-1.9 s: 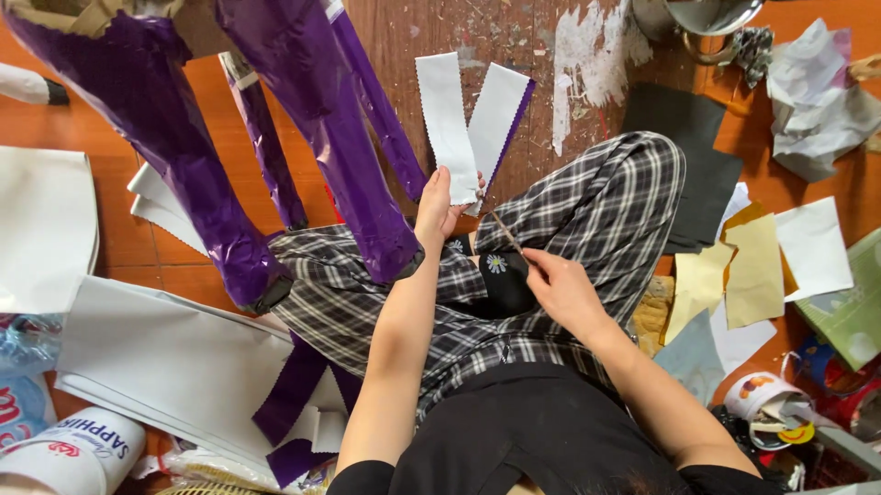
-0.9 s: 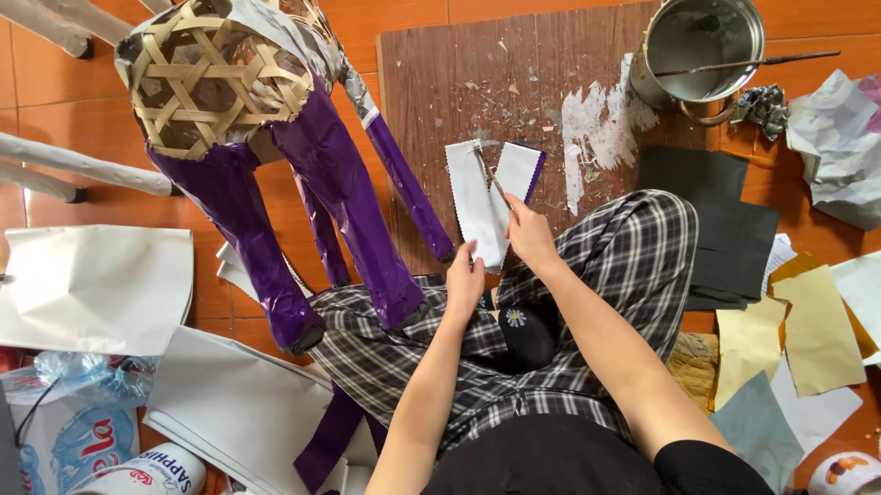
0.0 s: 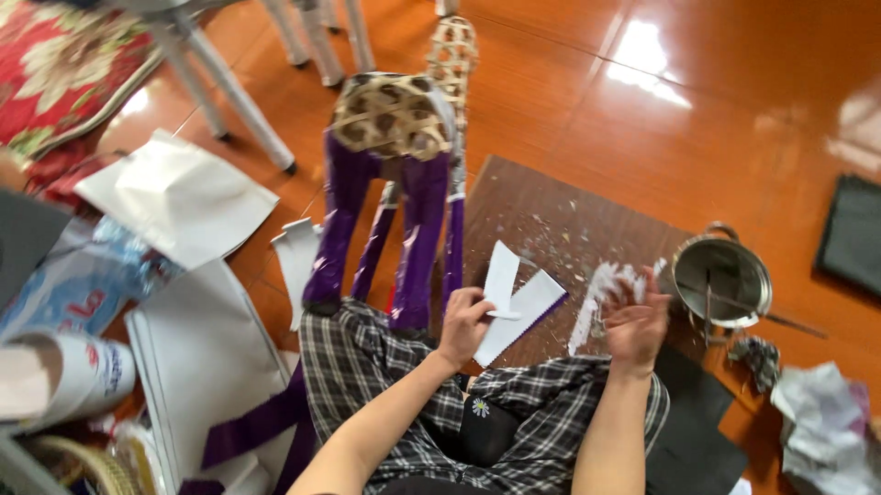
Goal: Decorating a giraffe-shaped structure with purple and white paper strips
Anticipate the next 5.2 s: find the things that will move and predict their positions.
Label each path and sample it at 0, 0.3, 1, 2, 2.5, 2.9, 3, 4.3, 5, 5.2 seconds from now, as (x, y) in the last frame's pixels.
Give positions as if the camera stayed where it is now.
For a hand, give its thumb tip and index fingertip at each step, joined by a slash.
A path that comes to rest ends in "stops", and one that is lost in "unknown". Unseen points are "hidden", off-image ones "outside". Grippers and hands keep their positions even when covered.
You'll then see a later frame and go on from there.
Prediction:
purple-papered bamboo giraffe frame: (392, 158) (392, 158) (392, 158) (408, 174) (407, 174) (416, 174) (409, 168) stops
thin glue brush: (708, 302) (708, 302) (708, 302) (708, 302) (708, 302) (708, 302) (708, 302) hidden hidden (528, 289)
purple and white paper strip: (500, 279) (502, 319) (392, 169) (406, 178) (404, 181) (403, 171) stops
purple and white paper strip: hidden hidden hidden hidden hidden hidden hidden (507, 312) (522, 300) (515, 299)
left hand: (490, 314)/(495, 311) (491, 319)/(489, 314) (331, 158)/(340, 168) (347, 155)/(366, 164) (321, 165)/(363, 164) (347, 227)/(355, 198) (355, 248)/(369, 248) (471, 320)/(473, 314) (497, 315)/(498, 311) (492, 317)/(492, 311)
right hand: (671, 295)/(653, 269) (522, 317)/(512, 303) (480, 168)/(470, 179) (472, 185)/(461, 192) (462, 190)/(466, 160) (483, 203)/(494, 175) (495, 267)/(502, 241) (678, 305)/(690, 310) (600, 339)/(606, 324) (550, 336)/(551, 319)

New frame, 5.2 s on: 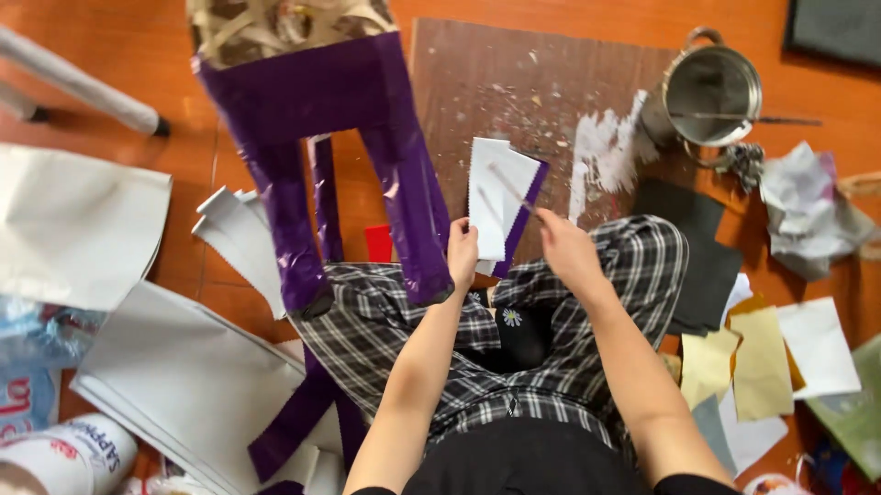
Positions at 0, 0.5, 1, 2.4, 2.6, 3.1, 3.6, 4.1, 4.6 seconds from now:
thin glue brush: (516, 194) (507, 242) (546, 270) hidden (655, 144) (685, 155) stops
purple and white paper strip: (487, 199) (492, 188) (488, 185) (526, 199) (527, 210) (551, 237) (311, 168) (291, 71) (295, 65)
left hand: (471, 227)/(467, 219) (476, 226)/(476, 224) (472, 218)/(467, 218) (494, 268)/(500, 240) (494, 258)/(501, 236) (522, 235)/(525, 224) (204, 132)/(152, 111) (208, 77)/(195, 20) (208, 78)/(202, 29)
right hand: (545, 231)/(539, 212) (544, 288)/(531, 270) (558, 305)/(549, 284) (566, 190)/(573, 169) (642, 150)/(647, 148) (523, 228)/(523, 194) (447, 51)/(446, 72) (427, 30)/(425, 64) (423, 43)/(437, 30)

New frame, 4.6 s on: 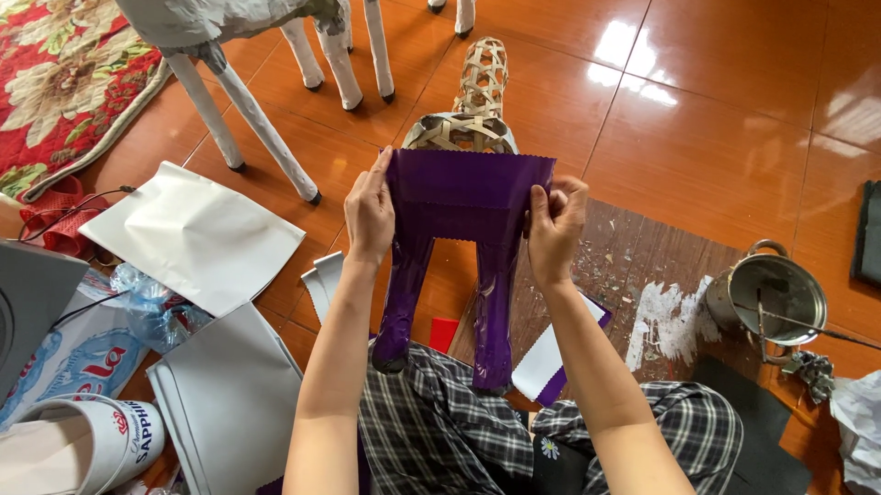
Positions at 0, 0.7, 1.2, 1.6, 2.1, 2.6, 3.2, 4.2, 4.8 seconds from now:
thin glue brush: (760, 323) (760, 323) (777, 313) (790, 306) (763, 314) (682, 348) (596, 383) (584, 278) (664, 306)
purple and white paper strip: (541, 360) (541, 360) (541, 360) (579, 340) (563, 309) (563, 309) (561, 304) (564, 295) (557, 300)
left hand: (383, 174)/(395, 146) (387, 188)/(399, 177) (352, 290)/(357, 277) (522, 386)/(525, 374) (561, 379)/(552, 347) (561, 375)/(554, 353) (541, 365)/(546, 355) (557, 397)/(549, 353) (543, 376)/(547, 351)
right hand: (538, 185)/(551, 179) (529, 206)/(523, 182) (628, 261)/(630, 246) (767, 344)/(772, 335) (737, 355)/(729, 340) (647, 355)/(638, 339) (623, 429)/(613, 412) (588, 323)/(582, 299) (684, 303)/(693, 291)

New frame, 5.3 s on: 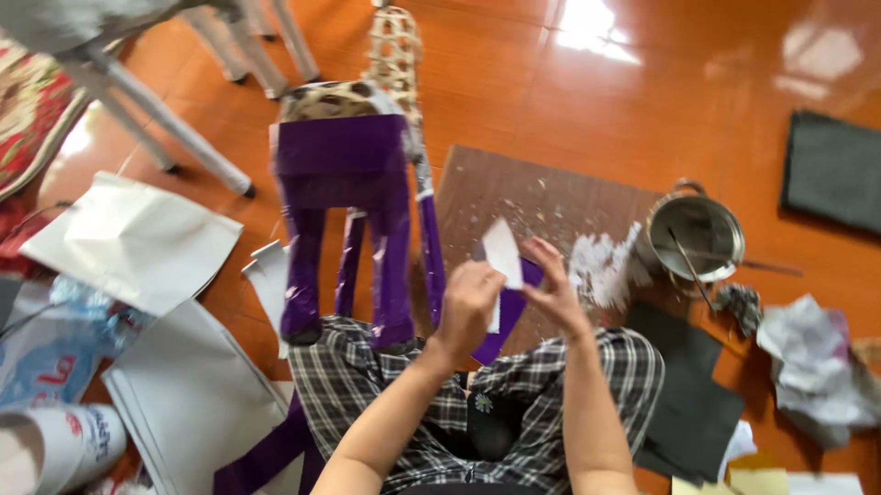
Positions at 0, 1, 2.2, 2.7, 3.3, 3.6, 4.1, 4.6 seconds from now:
purple-papered bamboo giraffe frame: (347, 165) (364, 166) (377, 169) (366, 162) (363, 156) (377, 152) (367, 156) (326, 192)
purple and white paper strip: (502, 256) (336, 132) (356, 132) (339, 121) (321, 122) (321, 122) hidden hidden
left hand: (499, 279)/(505, 280) (285, 138)/(293, 113) (315, 192)/(314, 163) (290, 150)/(321, 173) (284, 172)/(317, 170) (341, 289)/(341, 233) (344, 224)/(335, 206) (367, 221)/(354, 202)
right hand: (519, 291)/(528, 243) (428, 114)/(422, 101) (433, 144)/(429, 123) (427, 141)/(424, 109) (434, 184)/(434, 183) (433, 298)/(431, 242) (414, 271)/(424, 246) (391, 281)/(391, 245)

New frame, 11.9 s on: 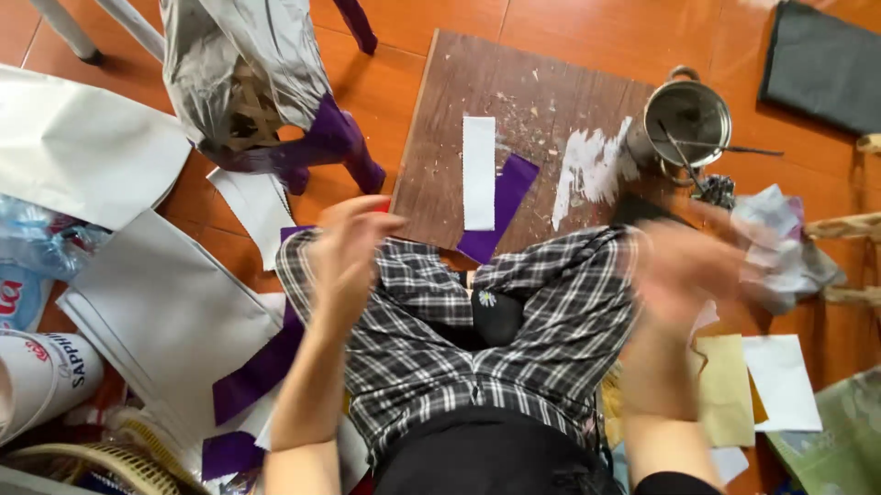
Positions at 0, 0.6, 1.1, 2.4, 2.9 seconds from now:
thin glue brush: (680, 155) (680, 155) (680, 155) (635, 87) (382, 81)
purple and white paper strip: (479, 173) (497, 204) (501, 233) (469, 228) (462, 232)
left hand: (367, 247)/(376, 228) (471, 258)/(474, 264) (473, 260)/(474, 258) (472, 256)/(463, 254) (457, 264)/(455, 265)
right hand: (656, 224)/(643, 227) (498, 252)/(497, 246) (579, 225)/(584, 217) (630, 227)/(625, 216) (494, 242)/(485, 218)

